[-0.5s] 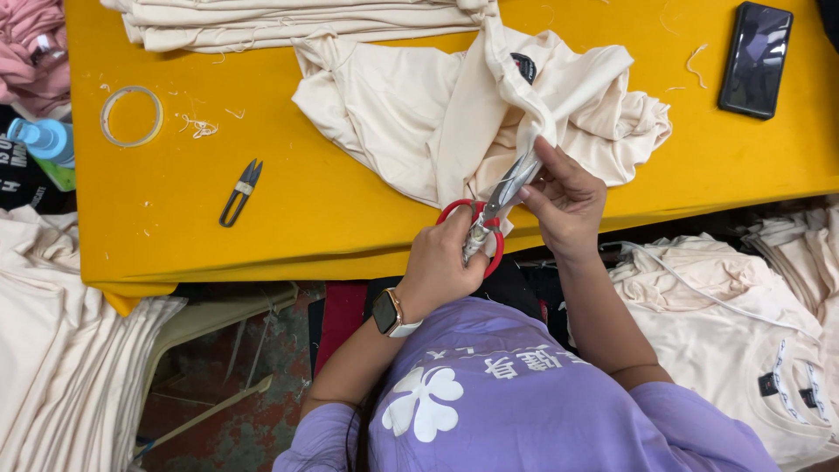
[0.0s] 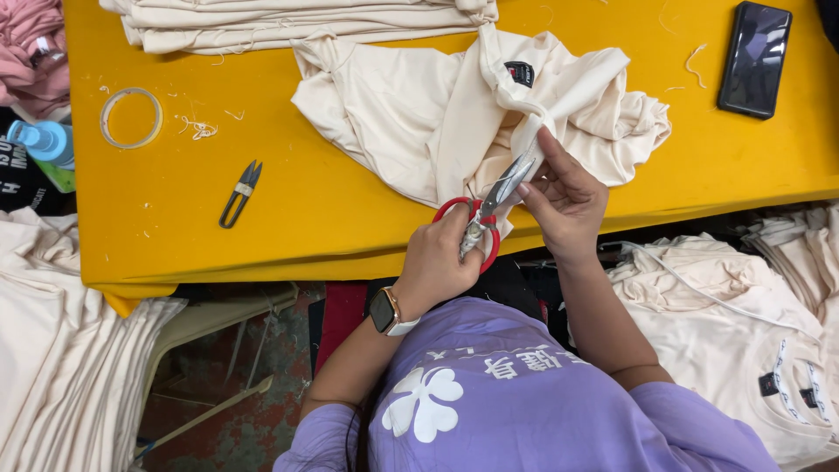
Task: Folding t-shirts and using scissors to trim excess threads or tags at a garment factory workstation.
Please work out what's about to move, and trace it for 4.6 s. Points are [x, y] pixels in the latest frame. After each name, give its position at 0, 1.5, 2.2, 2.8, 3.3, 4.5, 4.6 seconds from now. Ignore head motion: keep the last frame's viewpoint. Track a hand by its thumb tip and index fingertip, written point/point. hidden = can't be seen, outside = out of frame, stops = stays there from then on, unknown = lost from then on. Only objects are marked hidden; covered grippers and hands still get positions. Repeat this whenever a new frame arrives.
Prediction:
left hand: [475, 250]/[474, 224] [480, 248]/[478, 226] [487, 250]/[486, 226] stops
right hand: [516, 187]/[545, 134] [527, 178]/[551, 141] [528, 187]/[557, 141] [537, 189]/[565, 149] [537, 188]/[560, 152] [533, 186]/[562, 142] [529, 188]/[559, 143]

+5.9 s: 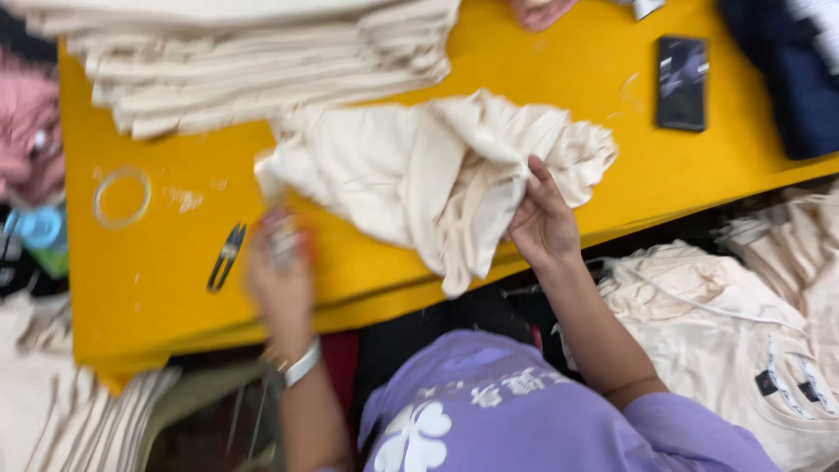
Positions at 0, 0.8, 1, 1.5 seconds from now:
red-handled scissors: [282, 233] [216, 237] stops
cream t-shirt: [439, 173] [459, 183] [483, 201] [407, 32]
left hand: [311, 239]/[281, 222] [400, 245]/[387, 230] [304, 296]/[295, 253] [240, 121]/[207, 112]
right hand: [533, 184]/[536, 161] [668, 161]/[668, 142] [755, 180]/[746, 151] [657, 115]/[678, 135]

